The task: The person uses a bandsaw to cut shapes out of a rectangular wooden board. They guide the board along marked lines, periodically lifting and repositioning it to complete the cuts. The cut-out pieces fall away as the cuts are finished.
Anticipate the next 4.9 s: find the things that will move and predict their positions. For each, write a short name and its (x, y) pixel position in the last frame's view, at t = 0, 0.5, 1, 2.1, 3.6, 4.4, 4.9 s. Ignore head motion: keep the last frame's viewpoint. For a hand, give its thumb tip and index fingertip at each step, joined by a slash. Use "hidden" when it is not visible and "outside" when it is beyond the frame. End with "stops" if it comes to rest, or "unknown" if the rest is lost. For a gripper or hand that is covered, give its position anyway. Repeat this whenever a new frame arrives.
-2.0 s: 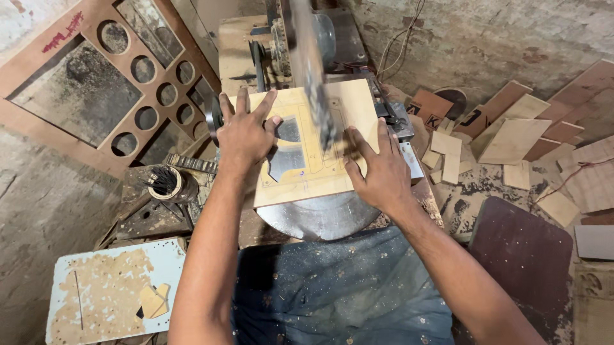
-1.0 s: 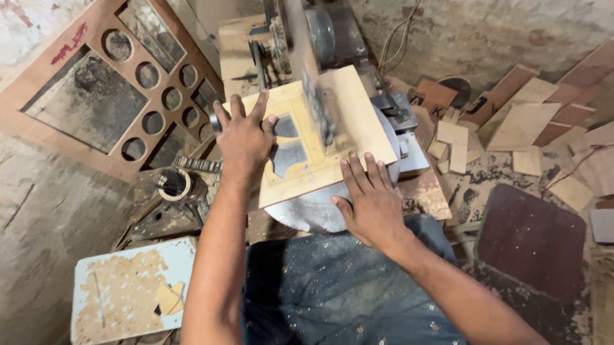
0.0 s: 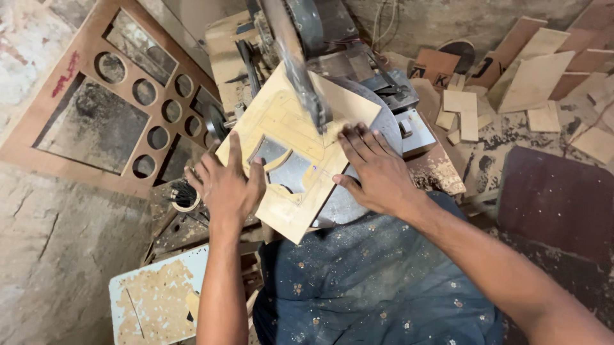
rectangular plywood board with marked pattern and cut-outs: (294, 153) (292, 161) (289, 161) (289, 160) (298, 177) (313, 188) (325, 186)
left hand: (258, 161)/(233, 133) (289, 234)/(251, 179) (301, 235)/(256, 187) (309, 233)/(262, 190) (332, 257)/(296, 223) (389, 282)/(360, 243) (422, 280)/(394, 235)
right hand: (336, 177)/(344, 133) (344, 169)/(339, 130) (347, 162)/(338, 127) (344, 154)/(336, 122) (340, 164)/(337, 129) (343, 150)/(337, 131) (341, 145)/(321, 125)

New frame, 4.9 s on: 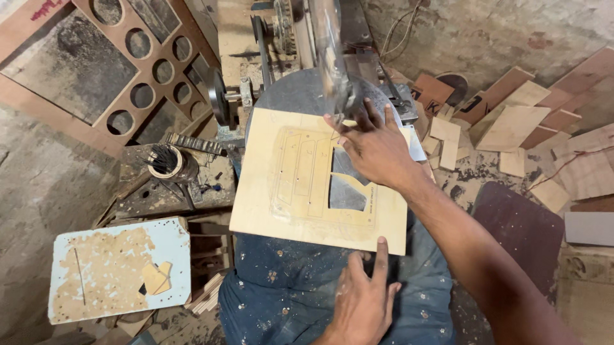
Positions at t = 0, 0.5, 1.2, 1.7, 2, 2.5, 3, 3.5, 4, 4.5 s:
rectangular plywood board with marked pattern and cut-outs: (321, 179) (333, 180) (335, 177) (335, 175) (335, 173) (335, 171) (333, 170) (332, 168) (332, 165) (330, 161)
left hand: (397, 288)/(379, 240) (425, 283)/(414, 233) (337, 245)/(308, 192) (334, 241)/(307, 188) (335, 240)/(308, 189) (335, 245)/(305, 194) (336, 241)/(306, 190) (333, 235)/(307, 181) (333, 231)/(307, 177) (332, 226)/(306, 174)
right hand: (345, 143)/(329, 119) (339, 139)/(320, 117) (339, 139)/(328, 121) (339, 137)/(329, 118) (343, 134)/(329, 112) (338, 140)/(339, 128) (342, 137)/(344, 123) (343, 134)/(345, 129) (340, 128)/(327, 101) (347, 126)/(330, 100)

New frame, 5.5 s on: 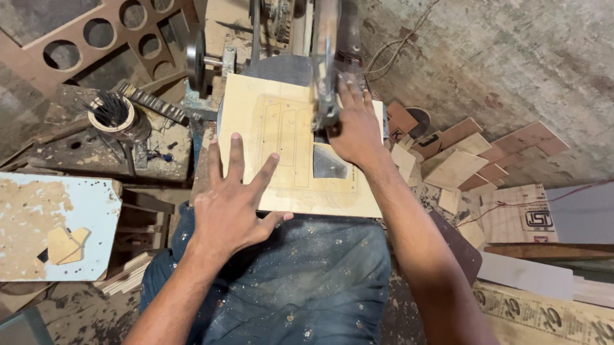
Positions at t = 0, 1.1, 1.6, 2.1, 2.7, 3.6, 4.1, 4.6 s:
rectangular plywood board with marked pattern and cut-outs: (301, 149) (303, 143) (303, 142) (303, 140) (304, 137) (304, 134) stops
left hand: (290, 216)/(277, 153) (289, 209)/(277, 147) (286, 208)/(276, 150) (288, 206)/(276, 147) (290, 201)/(279, 142) (294, 197)/(279, 141) stops
right hand: (322, 116)/(326, 86) (329, 130)/(329, 84) (334, 133)/(334, 99) (326, 125)/(344, 68) (325, 127)/(333, 81) (336, 100)/(340, 60) (332, 104)/(331, 76) (329, 119)/(332, 83)

